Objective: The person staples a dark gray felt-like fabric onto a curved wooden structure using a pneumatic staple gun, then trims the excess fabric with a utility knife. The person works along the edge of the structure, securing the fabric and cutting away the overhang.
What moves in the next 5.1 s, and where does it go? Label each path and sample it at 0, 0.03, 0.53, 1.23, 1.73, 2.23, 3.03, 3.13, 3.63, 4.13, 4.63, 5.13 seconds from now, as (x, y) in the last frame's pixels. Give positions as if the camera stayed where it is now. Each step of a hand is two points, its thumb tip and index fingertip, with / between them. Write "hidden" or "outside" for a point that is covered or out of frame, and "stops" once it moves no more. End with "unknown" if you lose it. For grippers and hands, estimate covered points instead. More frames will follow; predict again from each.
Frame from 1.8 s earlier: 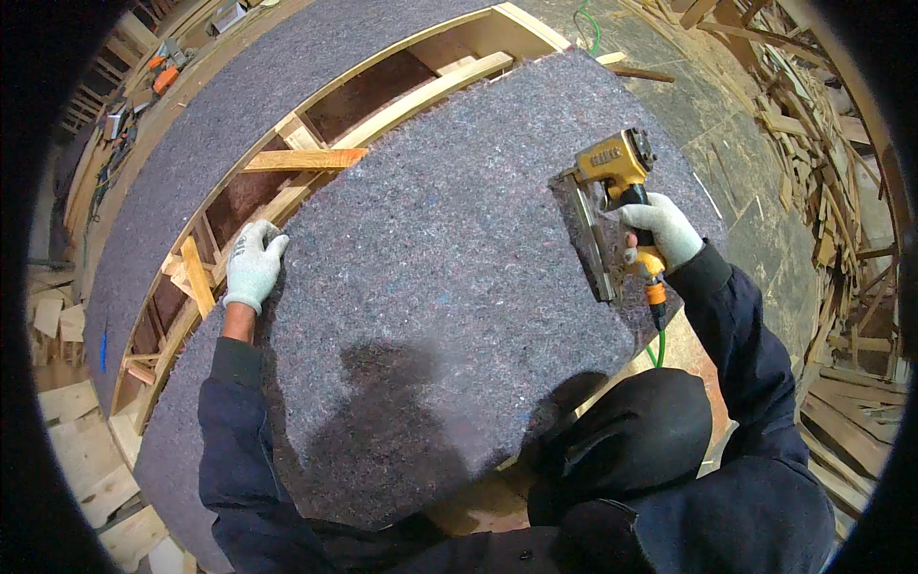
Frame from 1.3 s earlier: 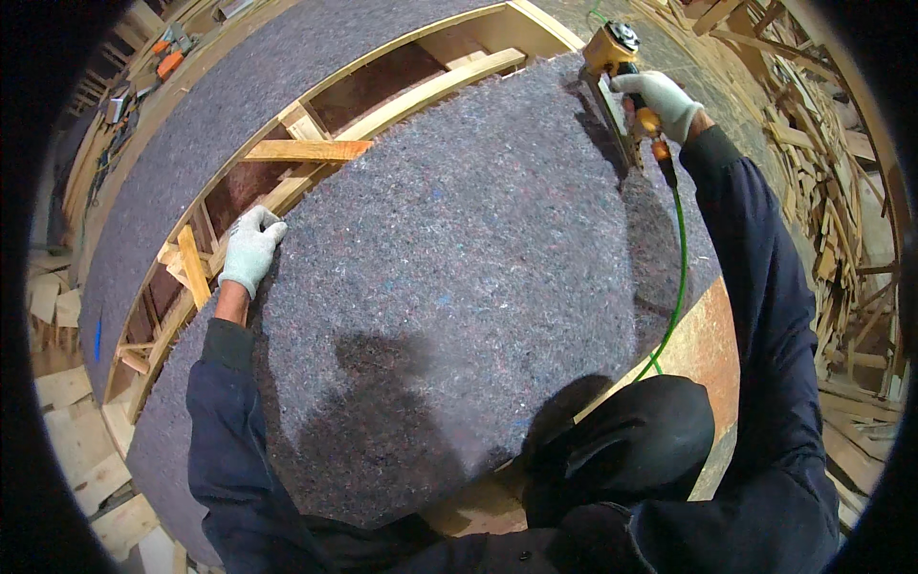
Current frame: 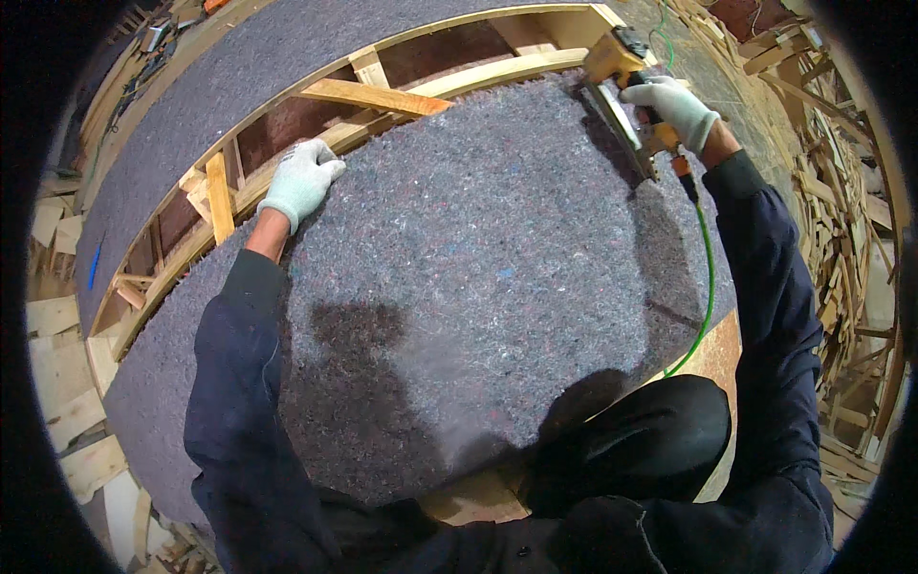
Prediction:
yellow pneumatic staple gun: (625, 83) (617, 84) (456, 114) (374, 153) (328, 155) (285, 193) (270, 83) (272, 75) (326, 203) (344, 200) (348, 200) (308, 248)
dark gray felt sheet: (423, 287) (423, 288) (408, 300) (357, 322) (356, 335) (351, 340) (346, 346) (345, 345) (343, 342) (319, 343) (319, 343) (330, 346)
left hand: (340, 165)/(327, 167) (340, 165)/(327, 166) (351, 159)/(337, 160) (259, 219)/(257, 214) (263, 212)/(257, 212) (264, 208)/(259, 206) (265, 214)/(260, 213) (265, 214)/(261, 213) (260, 209)/(259, 204) (169, 369)/(164, 359) (151, 333)/(140, 319) (149, 329)/(145, 322)
right hand: (628, 90)/(634, 100) (617, 95)/(624, 103) (466, 147)/(483, 152) (381, 185)/(397, 190) (335, 184)/(356, 186) (293, 220)/(311, 217) (262, 94)/(278, 95) (272, 89)/(292, 91) (327, 201)/(330, 211) (343, 193)/(348, 203) (352, 193)/(352, 204) (303, 247)/(314, 255)

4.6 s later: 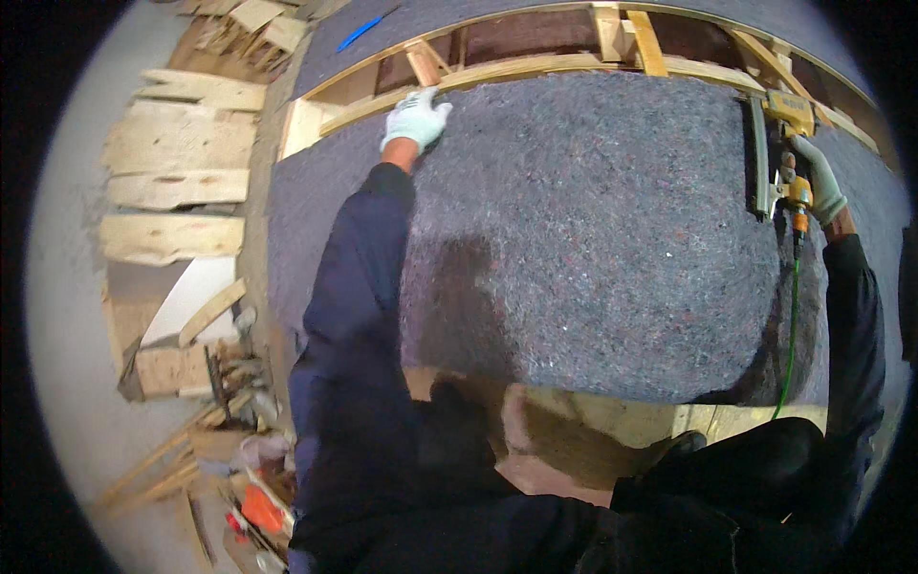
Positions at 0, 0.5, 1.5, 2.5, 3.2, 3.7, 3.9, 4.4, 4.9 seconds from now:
yellow pneumatic staple gun: (783, 135) (773, 140) (625, 79) (409, 109) (360, 119) (314, 140) (299, 148) (278, 160) (316, 164)
dark gray felt sheet: (610, 230) (621, 238) (604, 242) (560, 237) (535, 235) (491, 235) (479, 230) (475, 226) (534, 243)
left hand: (449, 106)/(432, 89) (451, 100)/(446, 92) (463, 93)/(458, 90) (403, 112)/(397, 110) (375, 110)/(375, 111) (278, 192)/(285, 195) (277, 191)/(288, 195) (280, 191)/(291, 195) (291, 196)/(291, 194)
right hand: (791, 134)/(783, 140) (784, 142)/(780, 153) (645, 96)/(658, 99) (445, 110)/(467, 116) (390, 118)/(406, 119) (337, 143)/(351, 138) (321, 149)/(333, 146) (292, 157)/(300, 154) (362, 161)/(365, 146)

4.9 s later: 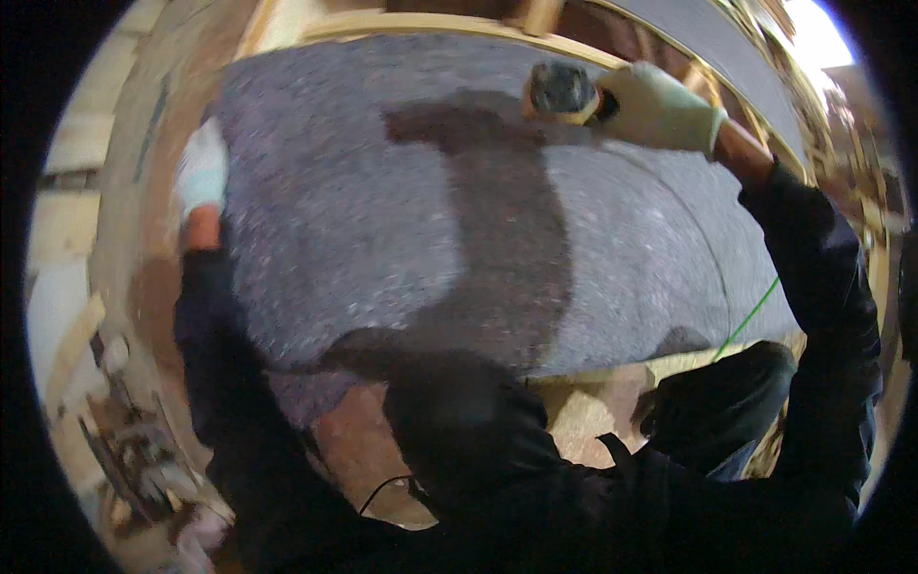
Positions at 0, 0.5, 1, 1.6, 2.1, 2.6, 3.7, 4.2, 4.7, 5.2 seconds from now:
yellow pneumatic staple gun: (571, 98) (773, 315) (726, 362) (711, 375) (711, 375) (711, 375) (711, 375) (711, 375) (711, 375) (692, 374)
dark gray felt sheet: (545, 222) (614, 207) (614, 207) (628, 177) (605, 170) (588, 163) (617, 213) (615, 211) (616, 221) (610, 214)
left hand: (217, 135)/(209, 133) (272, 120)/(249, 108) (723, 322)/(737, 317) (716, 346)/(719, 341) (660, 342)/(661, 326) (669, 313)/(652, 297) (710, 356)/(724, 342) (697, 361)/(710, 335) (686, 356)/(701, 344) (688, 336)/(694, 332)
right hand: (592, 123)/(586, 101) (766, 332)/(769, 324) (722, 372)/(723, 371) (685, 304)/(680, 296) (692, 304)/(686, 302) (675, 290)/(672, 282) (697, 352)/(688, 342) (696, 344)/(689, 335) (694, 349)/(684, 349) (674, 385)/(682, 383)

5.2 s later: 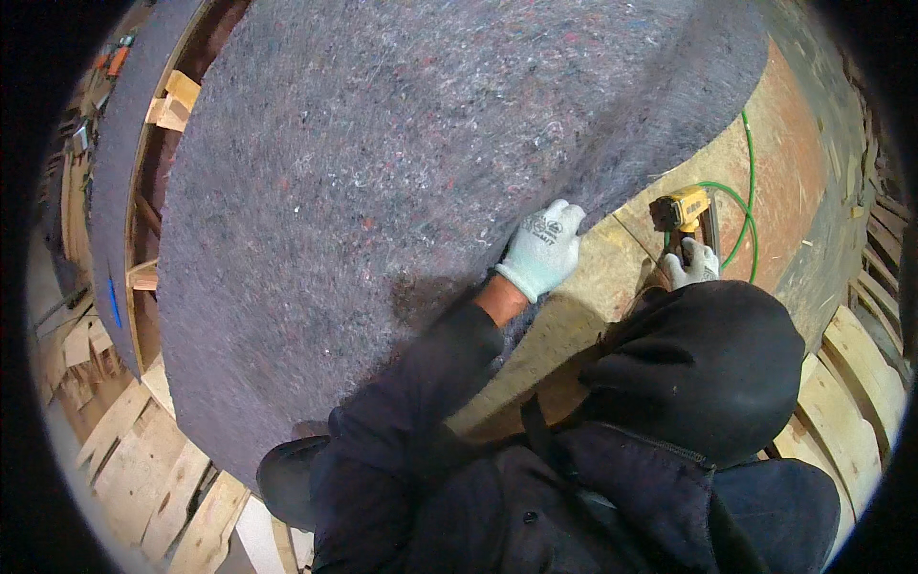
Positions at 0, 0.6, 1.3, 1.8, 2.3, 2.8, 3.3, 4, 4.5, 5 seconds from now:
yellow pneumatic staple gun: (687, 224) (706, 215) (644, 201) (618, 196) (736, 184) (754, 160) (803, 248) (808, 238) stops
dark gray felt sheet: (416, 158) (408, 176) (394, 186) (410, 159) (431, 130) (497, 83) (519, 60) (471, 33) (486, 19) (485, 11)
left hand: (571, 236)/(578, 217) (553, 206)/(564, 183) (557, 199)/(570, 169) unknown
right hand: (672, 259)/(688, 241) (698, 239)/(713, 230) (678, 254)/(657, 191) (656, 238)/(648, 209) (725, 197)/(720, 202) (722, 161)/(710, 170) (789, 270)/(798, 252) (749, 236)/(750, 228) (682, 38)/(672, 37) (707, 0)/(714, 14)

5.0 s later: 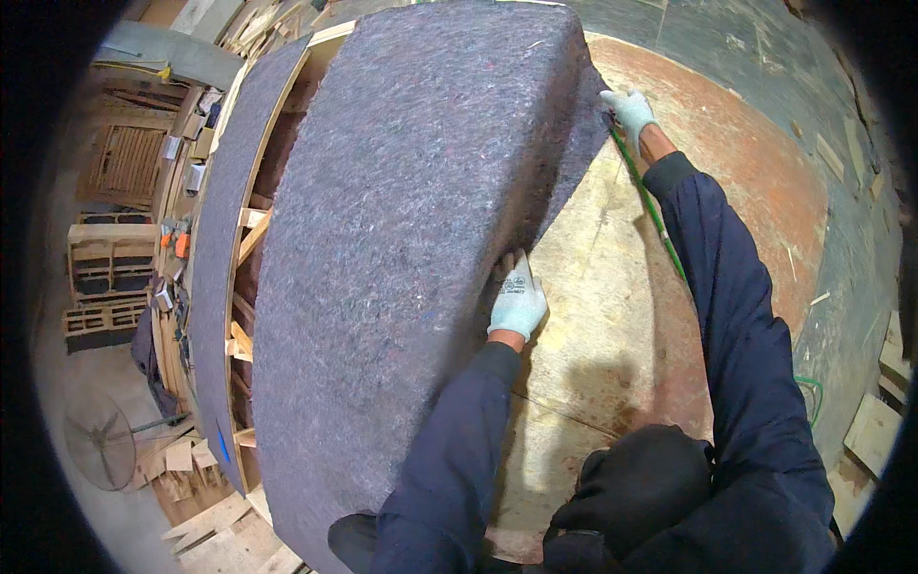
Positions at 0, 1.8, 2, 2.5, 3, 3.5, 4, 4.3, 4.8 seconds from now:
dark gray felt sheet: (394, 273) (389, 292) (394, 296) (387, 300) (388, 306) (394, 306) (404, 308) (398, 310) (390, 307)
left hand: (536, 278)/(518, 252) (531, 273)/(520, 247) (544, 280)/(524, 250) (565, 290)/(543, 252) (586, 288)/(550, 245) (616, 307)/(620, 296) (555, 315)/(541, 288) (537, 314)/(515, 288) (520, 289)/(517, 279)
right hand: (599, 93)/(622, 94) (604, 112)/(607, 115) (639, 92)/(625, 96) (576, 164)/(568, 174) (616, 189)/(614, 166) (672, 234)/(670, 226) (623, 229)/(612, 230) (604, 248)/(594, 250) (604, 257)/(595, 261)

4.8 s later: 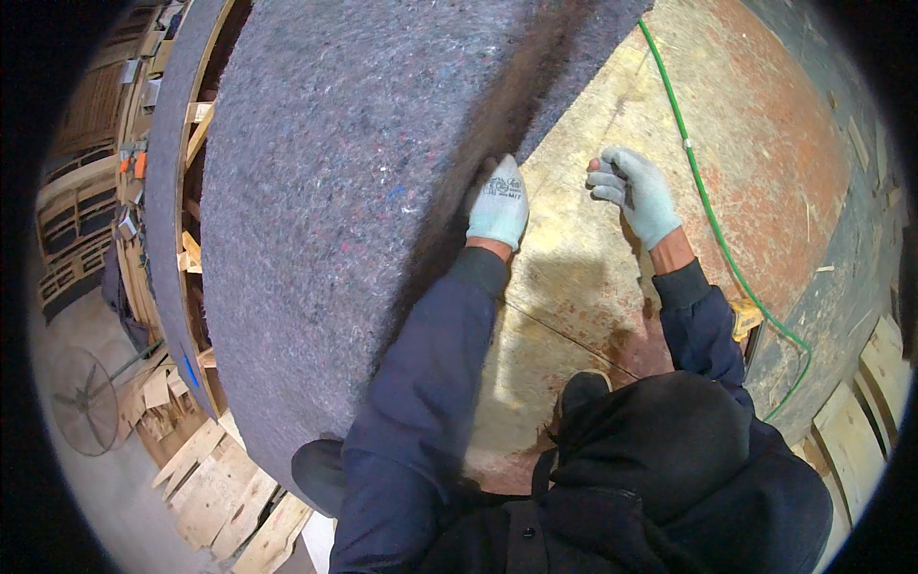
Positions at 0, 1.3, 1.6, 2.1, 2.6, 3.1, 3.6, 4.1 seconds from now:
yellow pneumatic staple gun: (746, 323) (746, 323) (737, 333) (736, 329) (775, 125) outside outside outside
dark gray felt sheet: (351, 194) (384, 167) (385, 158) (386, 136) (383, 135) (378, 136) stops
left hand: (508, 176)/(506, 164) (549, 164)/(556, 151) (545, 162)/(545, 152) (554, 157)/(547, 143) (553, 157)/(548, 137) (554, 153)/(550, 133) stops
right hand: (617, 152)/(604, 155) (642, 197)/(638, 218) (740, 321)/(744, 324) (722, 352)/(752, 333) (776, 156)/(771, 160) outside outside outside

